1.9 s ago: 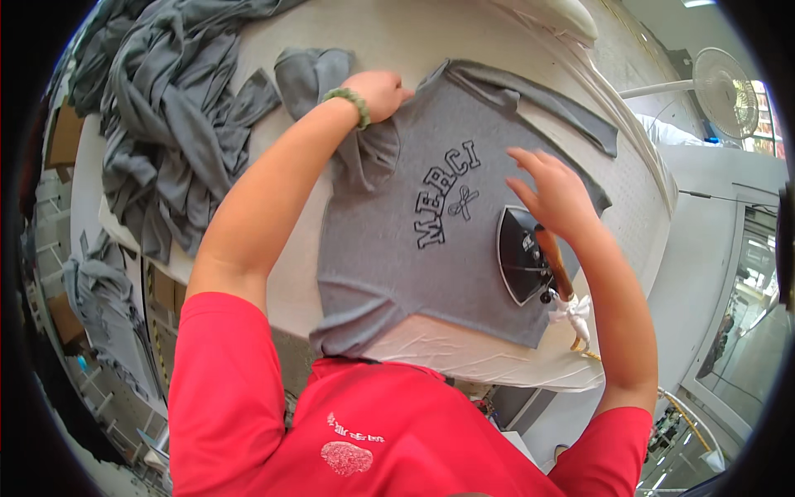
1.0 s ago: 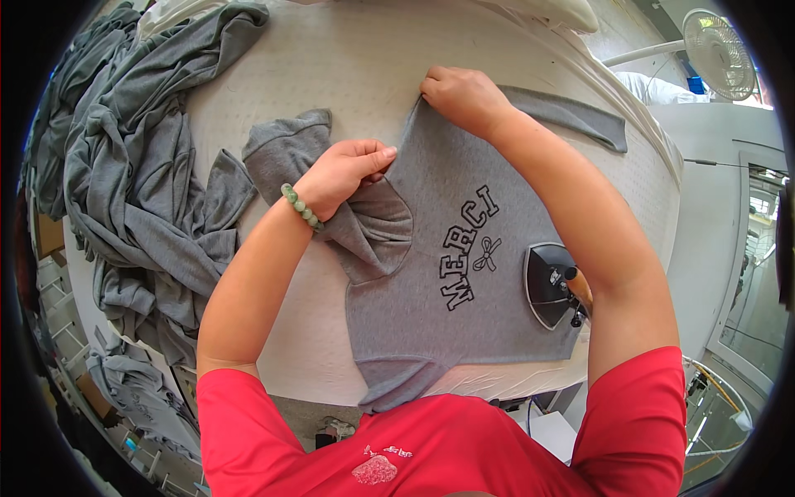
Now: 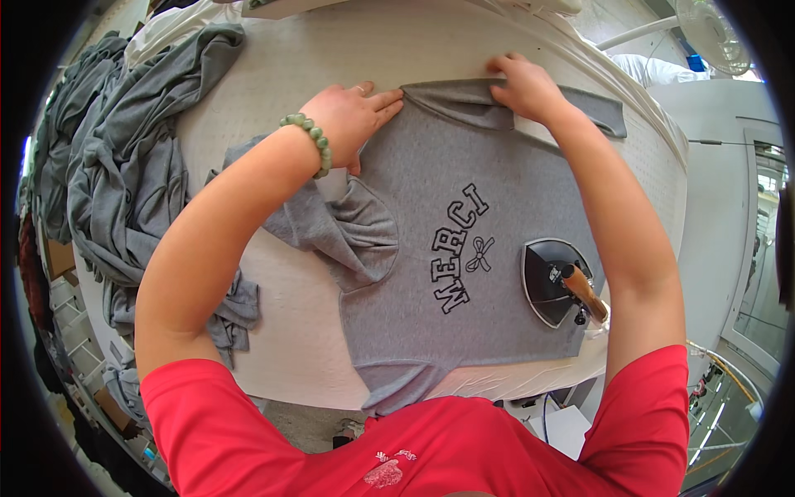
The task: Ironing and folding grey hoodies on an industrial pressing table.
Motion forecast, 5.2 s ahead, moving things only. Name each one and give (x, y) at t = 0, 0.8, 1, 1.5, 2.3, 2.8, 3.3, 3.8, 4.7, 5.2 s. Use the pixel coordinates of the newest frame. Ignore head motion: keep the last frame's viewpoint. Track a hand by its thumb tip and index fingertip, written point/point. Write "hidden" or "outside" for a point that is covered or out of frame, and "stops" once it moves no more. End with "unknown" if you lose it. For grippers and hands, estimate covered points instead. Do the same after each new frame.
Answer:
steam iron with wooden handle: (556, 282) (556, 282) (556, 282) (556, 282) (470, 157) (418, 125) (441, 167) (542, 231) (496, 173) (423, 131)
left hand: (351, 157)/(397, 102) (351, 158)/(385, 114) (351, 160)/(387, 114) (349, 158)/(396, 95) (346, 152)/(399, 89) (359, 179)/(341, 178) (360, 168)/(346, 165) (362, 138)/(362, 124) (419, 71)/(408, 74) (352, 176)/(339, 174)
right hand: (490, 76)/(483, 67) (439, 105)/(446, 104) (456, 113)/(463, 113) (530, 202)/(545, 183) (475, 141)/(499, 145) (432, 103)/(433, 99) (447, 156)/(469, 151) (553, 223)/(560, 224) (506, 160)/(524, 168) (432, 119)/(429, 116)

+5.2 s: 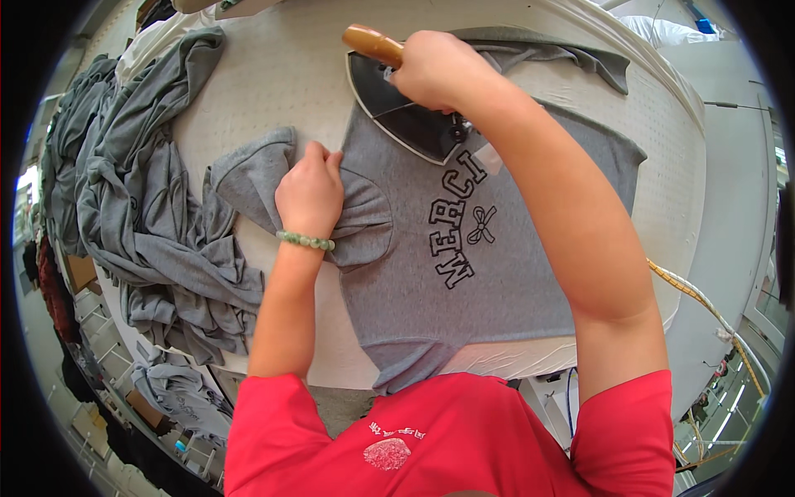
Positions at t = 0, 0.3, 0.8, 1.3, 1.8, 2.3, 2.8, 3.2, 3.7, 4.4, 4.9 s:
grey MERCI hoodie: (462, 221) (468, 245) (477, 217) (481, 215) (472, 212) (524, 230) (517, 254) (489, 251) (502, 251) (489, 235) (474, 205)
steam iron with wooden handle: (404, 102) (397, 174) (583, 200) (545, 121) (643, 161) (645, 183) (602, 297) (575, 341) (518, 342) (611, 327) (613, 270)
left hand: (339, 156)/(327, 156) (311, 180)/(307, 162) (483, 80)/(492, 74) (475, 54)/(469, 54) (468, 55)/(465, 51) (594, 306)/(605, 267) (560, 349)/(576, 329) (416, 350)/(419, 340) (436, 357)/(437, 347) (579, 265)/(599, 243) (605, 171)/(611, 139)
right hand: (410, 88)/(409, 85) (386, 171)/(408, 160) (589, 187)/(598, 186) (538, 104)/(553, 107) (642, 137)/(650, 150) (632, 158)/(637, 154) (598, 297)/(602, 280) (564, 344)/(578, 319) (520, 349)/(527, 333) (608, 335)/(623, 312) (612, 276)/(617, 256)

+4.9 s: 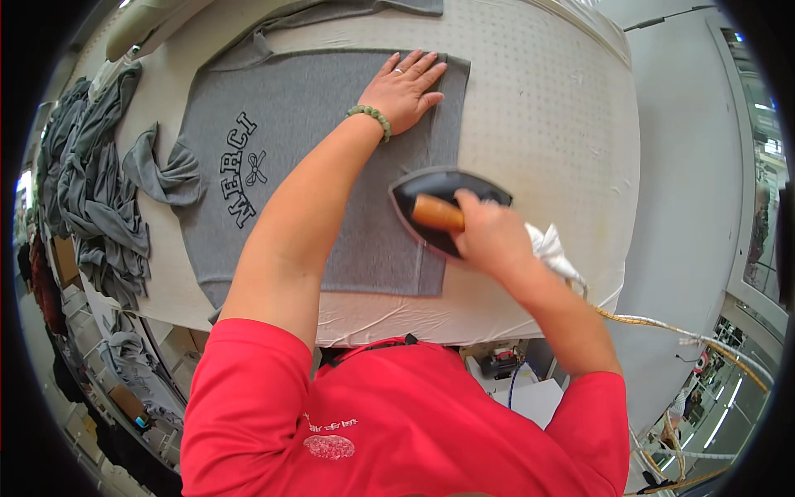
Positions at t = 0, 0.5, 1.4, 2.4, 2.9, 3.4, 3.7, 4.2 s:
grey MERCI hoodie: (298, 162) (301, 170) (310, 291) (146, 345) (143, 386) (144, 415) (150, 378) (160, 369)
steam iron with wooden handle: (447, 211) (503, 100) (532, 195) stops
left hand: (436, 101)/(439, 66) (235, 231)/(211, 217) (271, 410)/(281, 410) (172, 457)/(178, 456) (196, 471)/(196, 475) (154, 466)/(154, 469) (151, 412)/(147, 413) (192, 410)/(194, 413)
right hand: (457, 223)/(464, 197) (515, 87)/(519, 96) (260, 214)/(245, 204) (57, 289)/(51, 283) (85, 344)/(81, 339) (78, 389)/(75, 387) (114, 360)/(105, 347) (153, 361)/(149, 353)

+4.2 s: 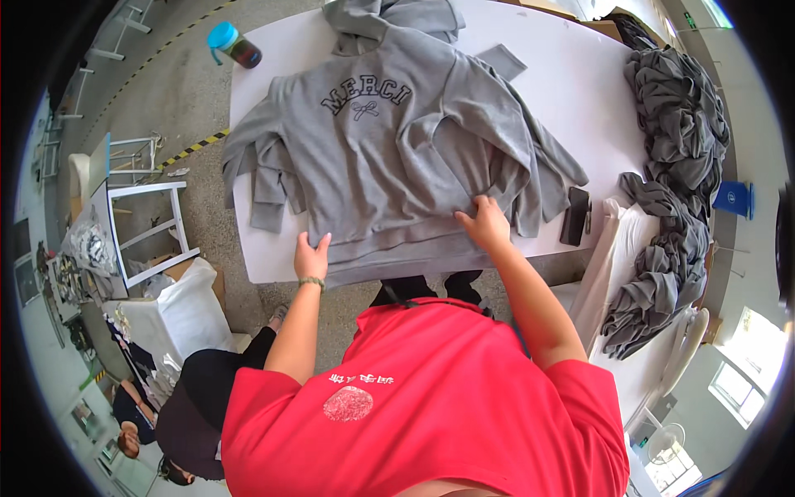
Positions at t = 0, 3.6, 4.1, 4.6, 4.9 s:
grey MERCI hoodie: (385, 149) (586, 271) stops

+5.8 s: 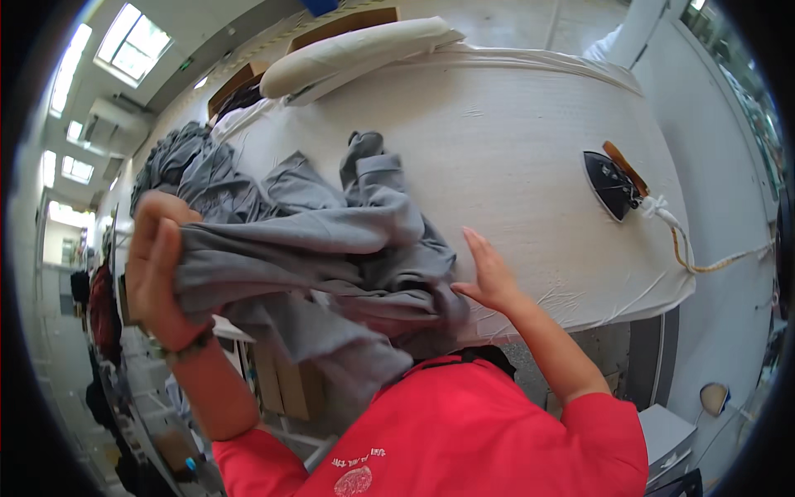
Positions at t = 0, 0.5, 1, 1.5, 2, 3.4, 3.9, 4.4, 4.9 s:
grey MERCI hoodie: (373, 261) (394, 178) (514, 222) (509, 217) (509, 217) (427, 249) (375, 237) (364, 226) (486, 223)
heap of grey hoodies: (255, 205) (222, 244) (284, 230) (258, 219) (248, 214) (236, 211) stops
left hand: (160, 214)/(177, 218) (85, 284)/(90, 276) (327, 235)/(306, 206) (209, 197)/(204, 190) (259, 230)/(243, 211) (223, 253)/(227, 241) (390, 250)/(400, 240) (378, 259)/(385, 250) (447, 282)/(445, 273)
right hand: (461, 273)/(470, 230) (517, 128)/(510, 120) (586, 247)/(582, 224) (303, 407)/(298, 394) (335, 376)/(314, 345) (564, 219)/(562, 209) (559, 287)/(555, 279) (456, 322)/(454, 317) (726, 163)/(729, 146)

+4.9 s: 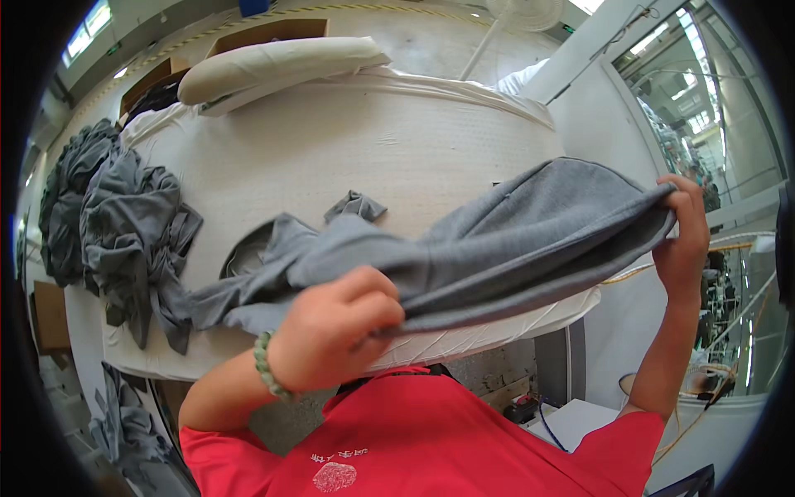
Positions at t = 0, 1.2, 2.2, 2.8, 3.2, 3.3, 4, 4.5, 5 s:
steam iron with wooden handle: (522, 211) (522, 211) (522, 211) (522, 211) (522, 211) (522, 211) (513, 232) (490, 251) (424, 314)
grey MERCI hoodie: (416, 267) (346, 263) (317, 230) (340, 292) stops
left hand: (386, 329)/(385, 322) (242, 274)/(234, 266) (311, 263)/(312, 258) (393, 338)/(394, 332) (456, 275)/(458, 249) (459, 277)/(461, 250) (481, 291)/(478, 260) (465, 305)/(458, 274) (417, 362)/(410, 347)
right hand: (646, 212)/(654, 202) (540, 256)/(549, 253) (476, 157)/(476, 157) (478, 243)/(478, 240) (464, 242)/(471, 241) (466, 250)/(473, 251) (524, 223)/(530, 205) (500, 240)/(497, 228) (438, 320)/(434, 307)

